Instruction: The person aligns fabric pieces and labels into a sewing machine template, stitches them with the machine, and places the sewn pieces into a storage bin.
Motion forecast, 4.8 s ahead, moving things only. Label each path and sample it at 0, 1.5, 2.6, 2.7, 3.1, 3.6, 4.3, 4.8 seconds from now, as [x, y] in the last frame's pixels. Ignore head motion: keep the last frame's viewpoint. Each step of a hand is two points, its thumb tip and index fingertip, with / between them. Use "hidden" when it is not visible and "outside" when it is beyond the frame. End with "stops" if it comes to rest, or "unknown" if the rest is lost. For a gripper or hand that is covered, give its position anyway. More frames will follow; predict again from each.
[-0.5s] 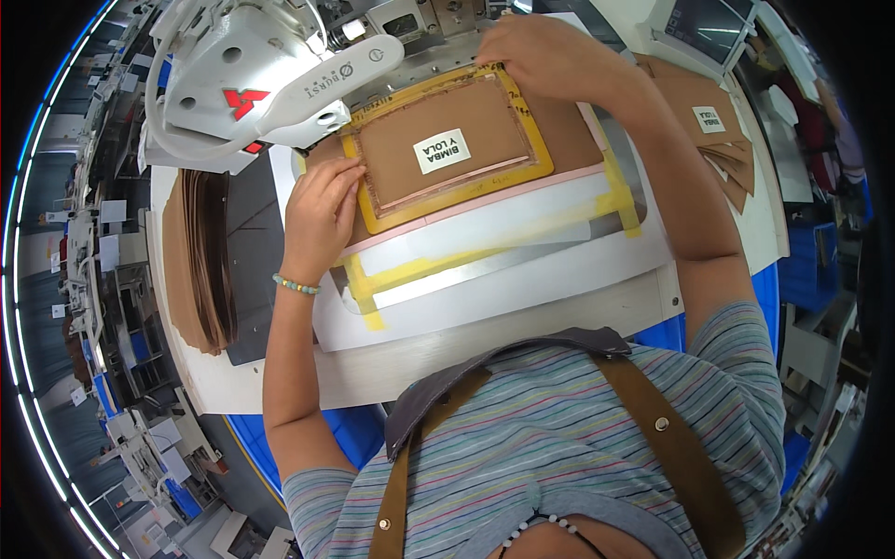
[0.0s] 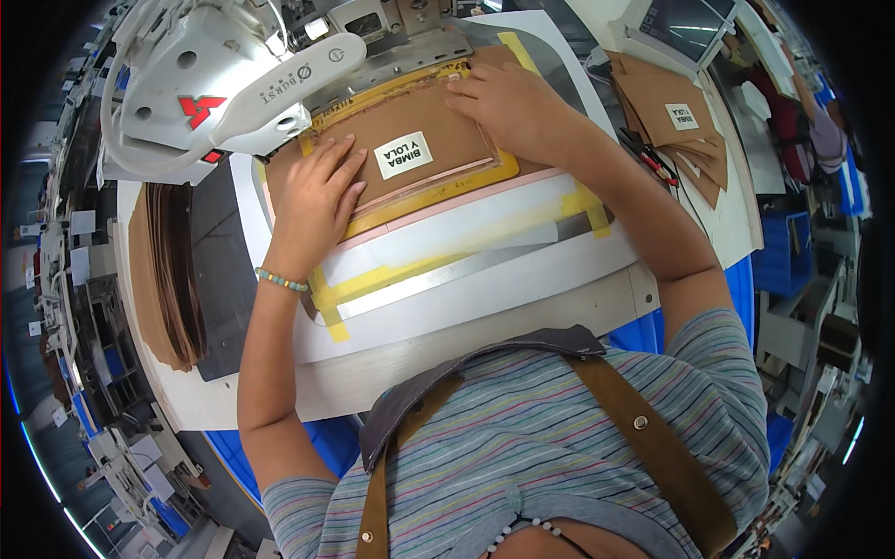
yellow-framed sewing template holding labeled brown fabric: [413, 177] [362, 191] [308, 216] [307, 218] [307, 217] [304, 213] [296, 190] [285, 158]
left hand: [358, 183]/[360, 152] [379, 170]/[380, 146] [315, 189]/[318, 162] [296, 207]/[301, 181] [330, 247]/[335, 206] [334, 240]/[344, 206] [325, 200]/[334, 171] [318, 169]/[321, 141]
right hand: [484, 114]/[456, 98] [428, 130]/[407, 122] [418, 146]/[390, 140] [421, 144]/[391, 139] [370, 185]/[346, 186] [380, 194]/[349, 188] [366, 189]/[350, 185] [401, 160]/[361, 154]

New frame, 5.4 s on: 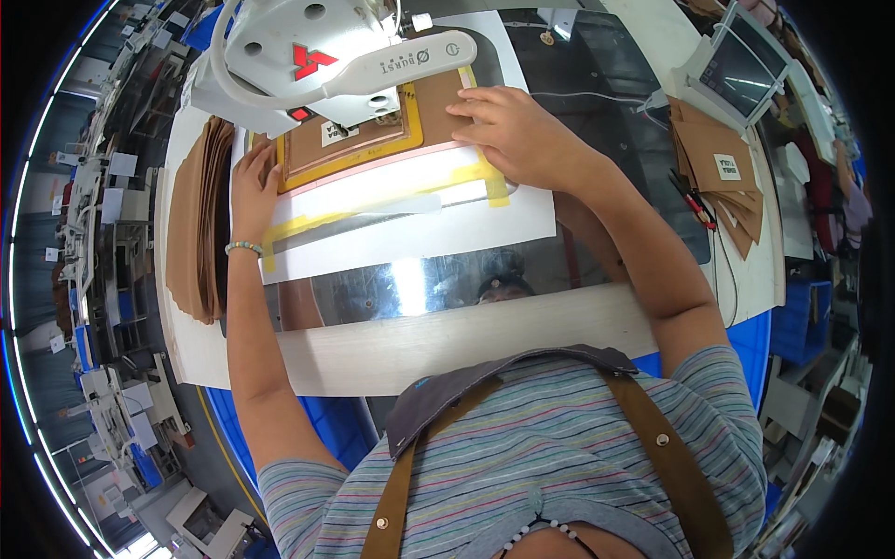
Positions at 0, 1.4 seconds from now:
yellow-framed sewing template holding labeled brown fabric: [354, 143] [466, 115]
left hand: [273, 166]/[267, 149] [353, 117]/[341, 108]
right hand: [482, 145]/[458, 136] [491, 175]/[484, 172]

